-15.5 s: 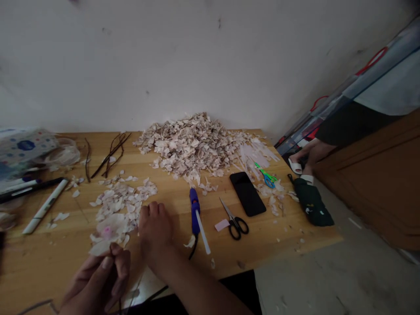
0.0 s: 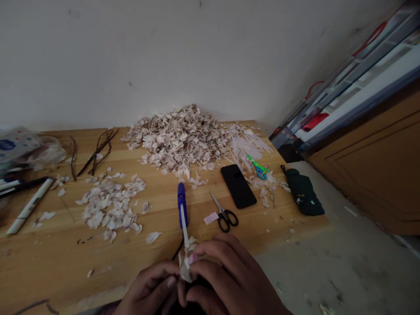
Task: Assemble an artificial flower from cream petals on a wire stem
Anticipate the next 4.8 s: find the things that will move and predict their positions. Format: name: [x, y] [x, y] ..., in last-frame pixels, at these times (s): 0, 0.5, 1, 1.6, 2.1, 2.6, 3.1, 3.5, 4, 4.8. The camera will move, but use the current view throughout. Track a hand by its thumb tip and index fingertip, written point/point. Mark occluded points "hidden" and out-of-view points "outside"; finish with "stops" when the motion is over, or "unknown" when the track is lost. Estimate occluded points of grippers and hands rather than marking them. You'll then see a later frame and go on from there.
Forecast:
cream petal flower with pink center on wire stem: [190, 260] [190, 261] [191, 259] [194, 258] [194, 259] [192, 264] [188, 270] [189, 265] [190, 260] [192, 258]
left hand: [178, 275]/[183, 293] [177, 275]/[180, 295] [177, 273]/[181, 292] [179, 273]/[183, 293] [179, 274]/[183, 294] [179, 276]/[185, 290] [180, 284]/[186, 291] [182, 273]/[182, 293] [183, 271]/[188, 283] [184, 269]/[188, 280]
right hand: [194, 279]/[190, 268] [195, 273]/[192, 274] [199, 270]/[194, 269] [203, 264]/[195, 265] [205, 267]/[195, 267] [207, 273]/[195, 269] [207, 275]/[194, 273] [204, 273]/[194, 271] [204, 268]/[192, 268] [205, 266]/[193, 267]

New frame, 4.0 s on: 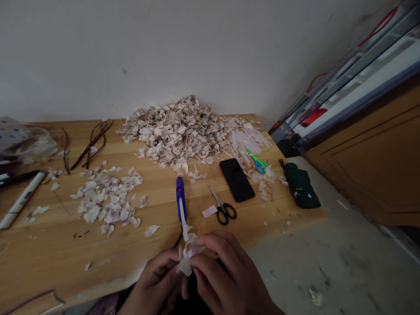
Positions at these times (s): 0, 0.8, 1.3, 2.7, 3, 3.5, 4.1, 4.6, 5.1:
right hand: [203, 261]/[191, 261] [204, 258]/[192, 259] [205, 256]/[192, 257] [197, 262]/[183, 268] [198, 264]/[188, 270] [210, 259]/[197, 253] [201, 260]/[190, 257] [205, 260]/[193, 255] [206, 257]/[195, 255]

